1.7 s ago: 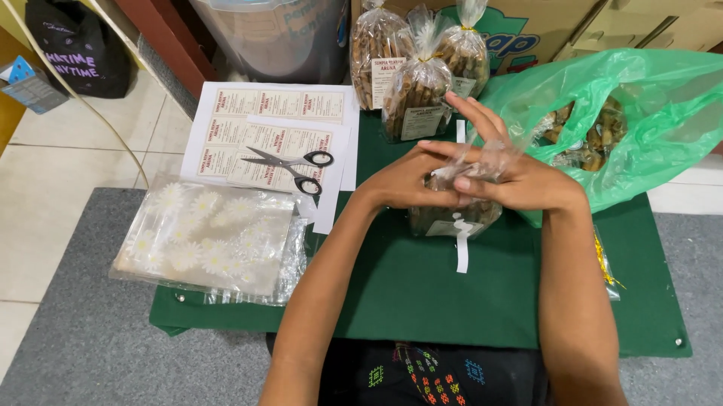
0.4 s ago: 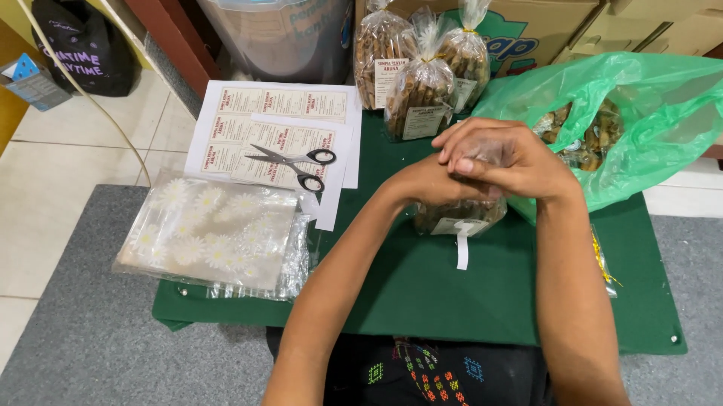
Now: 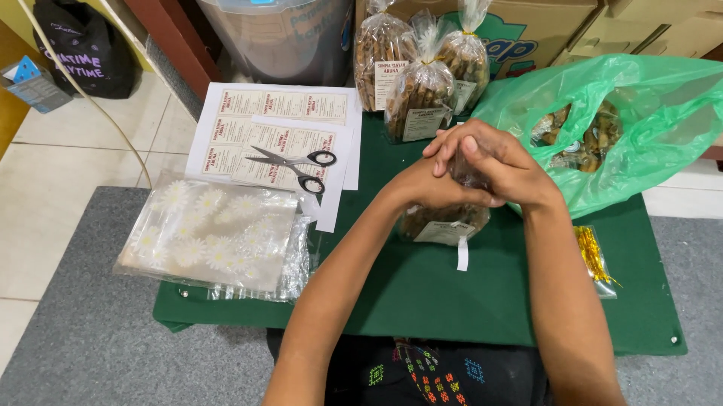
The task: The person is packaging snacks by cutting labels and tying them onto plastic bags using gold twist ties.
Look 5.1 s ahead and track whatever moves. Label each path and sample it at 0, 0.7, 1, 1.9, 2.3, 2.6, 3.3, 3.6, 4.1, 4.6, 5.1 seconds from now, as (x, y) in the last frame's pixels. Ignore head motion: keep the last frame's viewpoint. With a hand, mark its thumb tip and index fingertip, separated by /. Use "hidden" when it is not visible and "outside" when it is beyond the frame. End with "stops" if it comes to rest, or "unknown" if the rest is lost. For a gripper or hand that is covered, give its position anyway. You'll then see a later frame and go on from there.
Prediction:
clear labeled bag of snack sticks: (447, 209) (451, 207) (445, 203) (456, 201) (460, 200) (464, 198) (471, 196) (470, 198) (470, 197) (473, 196) (470, 202)
left hand: (502, 206)/(499, 171) (483, 191)/(484, 176) (485, 183)/(475, 173) (480, 174)/(473, 159) (492, 176)/(490, 131) (479, 165)/(476, 165) (481, 171)/(481, 166) (484, 167)/(481, 152) (478, 168)/(474, 161) (497, 130)/(495, 122) (474, 166)/(474, 162)
right hand: (463, 142)/(442, 159) (487, 120)/(457, 130) (472, 193)/(486, 157) (498, 169)/(493, 165) (499, 164)/(494, 176) (499, 170)/(487, 160) (474, 191)/(483, 167) (492, 177)/(487, 172) (487, 177)/(485, 164) (485, 178)/(486, 175) (491, 172)/(486, 163)

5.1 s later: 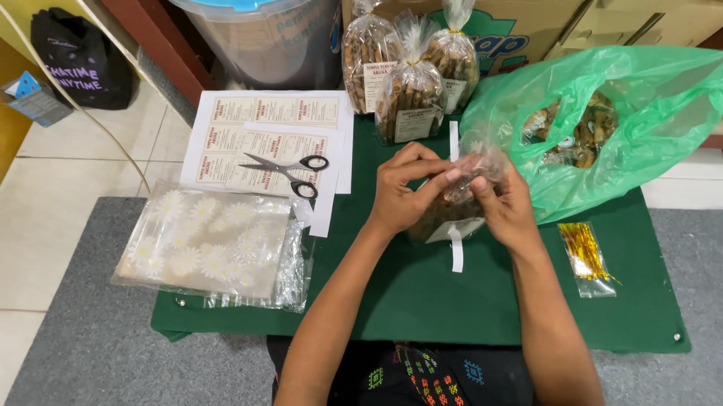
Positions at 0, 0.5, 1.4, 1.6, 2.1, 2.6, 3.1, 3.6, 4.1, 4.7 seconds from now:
clear labeled bag of snack sticks: (455, 206) (457, 211) (436, 215) (440, 215) (441, 219) (442, 222) (435, 216) (422, 204) (453, 203) (454, 205)
left hand: (457, 170)/(456, 166) (466, 173)/(476, 156) (472, 234)/(467, 206) (480, 219)/(475, 206) (494, 224)/(497, 200) (494, 219)/(502, 197) (469, 198)/(473, 185) (448, 168)/(459, 178) (494, 181)/(495, 192) (488, 182)/(493, 196)
right hand: (475, 176)/(471, 166) (461, 183)/(460, 179) (446, 189)/(435, 167) (446, 190)/(421, 158) (456, 172)/(452, 191) (460, 192)/(454, 148) (442, 207)/(448, 125) (461, 175)/(463, 160) (501, 225)/(503, 218) (609, 289)/(606, 286)

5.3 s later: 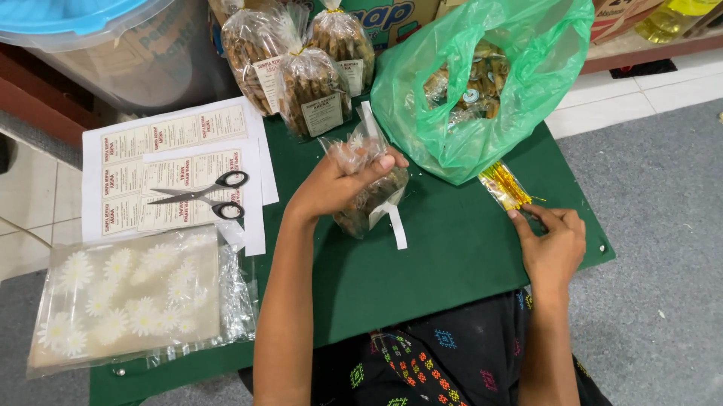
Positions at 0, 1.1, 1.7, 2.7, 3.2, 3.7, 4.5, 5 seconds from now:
clear labeled bag of snack sticks: (367, 193) (369, 192) (368, 193) (370, 193) (366, 193) (364, 194) (352, 190) (360, 189)
single gold twist tie: hidden hidden hidden (542, 207) (545, 214) (453, 217) (396, 153) (415, 142)
left hand: (394, 160)/(404, 166) (394, 165)/(407, 167) (392, 165)/(406, 171) (393, 165)/(406, 170) (389, 161)/(402, 169) (389, 165)/(401, 168) (379, 158)/(383, 138) (388, 167)/(394, 143)
right hand: (514, 215)/(527, 209) (515, 208)/(525, 208) (533, 203)/(534, 199) (556, 207)/(555, 209) (555, 216)/(555, 212) (461, 216)/(455, 210) (396, 155)/(397, 148) (412, 155)/(405, 151)

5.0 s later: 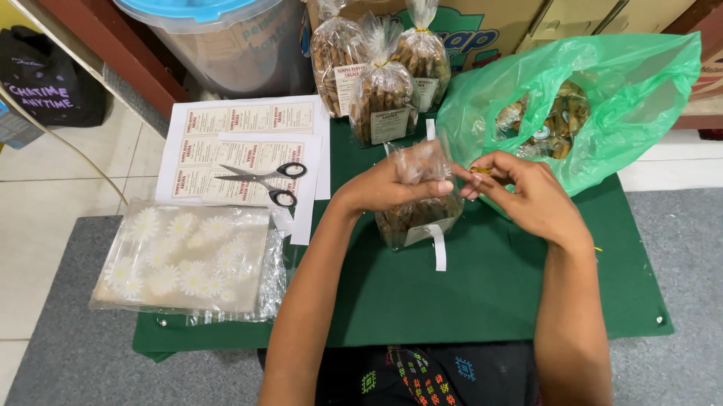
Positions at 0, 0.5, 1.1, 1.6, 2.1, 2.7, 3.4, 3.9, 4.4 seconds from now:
single gold twist tie: (481, 170) (474, 176) (466, 220) (453, 152) (453, 160) (440, 157) (424, 152) (421, 156) (423, 168)
left hand: (452, 190)/(462, 168) (456, 210)/(460, 172) (437, 215)/(442, 206) (441, 180)/(439, 188) (440, 174)/(468, 147) (452, 193)/(471, 134) (409, 151)/(417, 132) (417, 150)/(413, 156) (411, 152)/(410, 167)
right hand: (475, 182)/(468, 177) (456, 180)/(457, 176) (442, 205)/(439, 201) (445, 137)/(440, 145) (457, 171)/(457, 164) (430, 201)/(446, 201) (435, 168)/(439, 175) (432, 152)/(436, 156) (432, 166)/(430, 162)

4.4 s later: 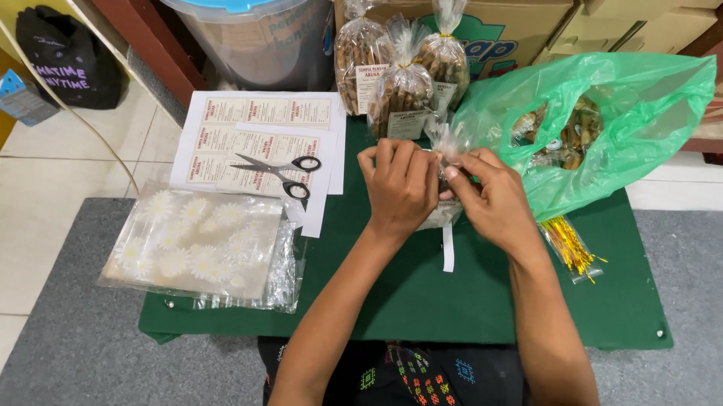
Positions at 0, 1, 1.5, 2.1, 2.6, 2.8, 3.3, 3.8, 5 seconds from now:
clear labeled bag of snack sticks: (442, 192) (445, 190) (431, 187) (431, 189) (432, 195) (427, 194) (433, 191) (441, 198) (428, 195)
single gold twist tie: (443, 168) hidden hidden hidden (436, 166) (442, 170) (448, 182) (450, 188) (441, 181)
left hand: (434, 151)/(430, 166) (446, 166)/(436, 181) (436, 168)/(428, 186) (419, 162)/(432, 186) (426, 176)/(440, 175) (440, 189)/(436, 183) (452, 188)/(441, 187) (438, 193)/(437, 204) (439, 187)/(432, 194)
right hand: (450, 167)/(448, 163) (457, 178)/(448, 173) (452, 176)/(446, 175) (437, 170)/(438, 167) (446, 165)/(444, 169) (454, 171)/(447, 171) (458, 179)/(448, 177) (457, 184)/(463, 184) (452, 178)/(450, 182)

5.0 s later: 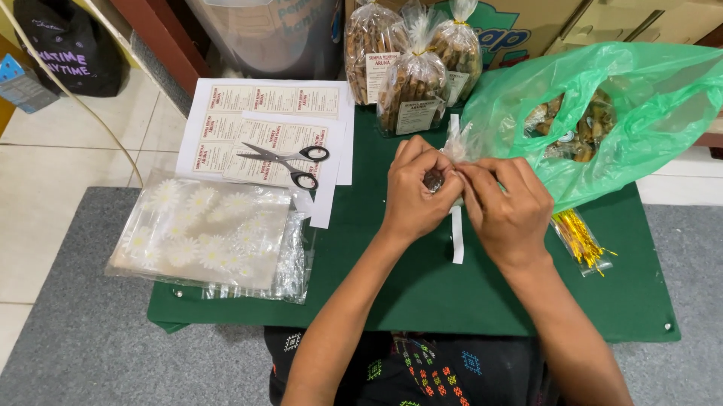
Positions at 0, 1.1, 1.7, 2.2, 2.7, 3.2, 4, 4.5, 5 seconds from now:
clear labeled bag of snack sticks: (441, 183) (444, 181) (445, 181) (456, 185) (442, 180) (433, 150) (422, 151) stops
single gold twist tie: (454, 168) (460, 173) (458, 175) (461, 176) (459, 158) (450, 143) (438, 154) (436, 155) (433, 150)
left hand: (452, 174)/(445, 182) (467, 184)/(461, 179) (454, 181)/(453, 180) (454, 175)/(451, 183) (454, 172)/(439, 140) (429, 165)/(426, 112) (439, 164)/(429, 156) (425, 154)/(425, 160) (427, 151)/(425, 152)
right hand: (465, 165)/(464, 169) (469, 170)/(467, 180) (464, 178)/(460, 178) (467, 176)/(467, 177) (470, 156)/(470, 158) (457, 142)/(464, 150) (440, 151)/(441, 154) (443, 155)/(446, 149) (439, 150)/(443, 147)

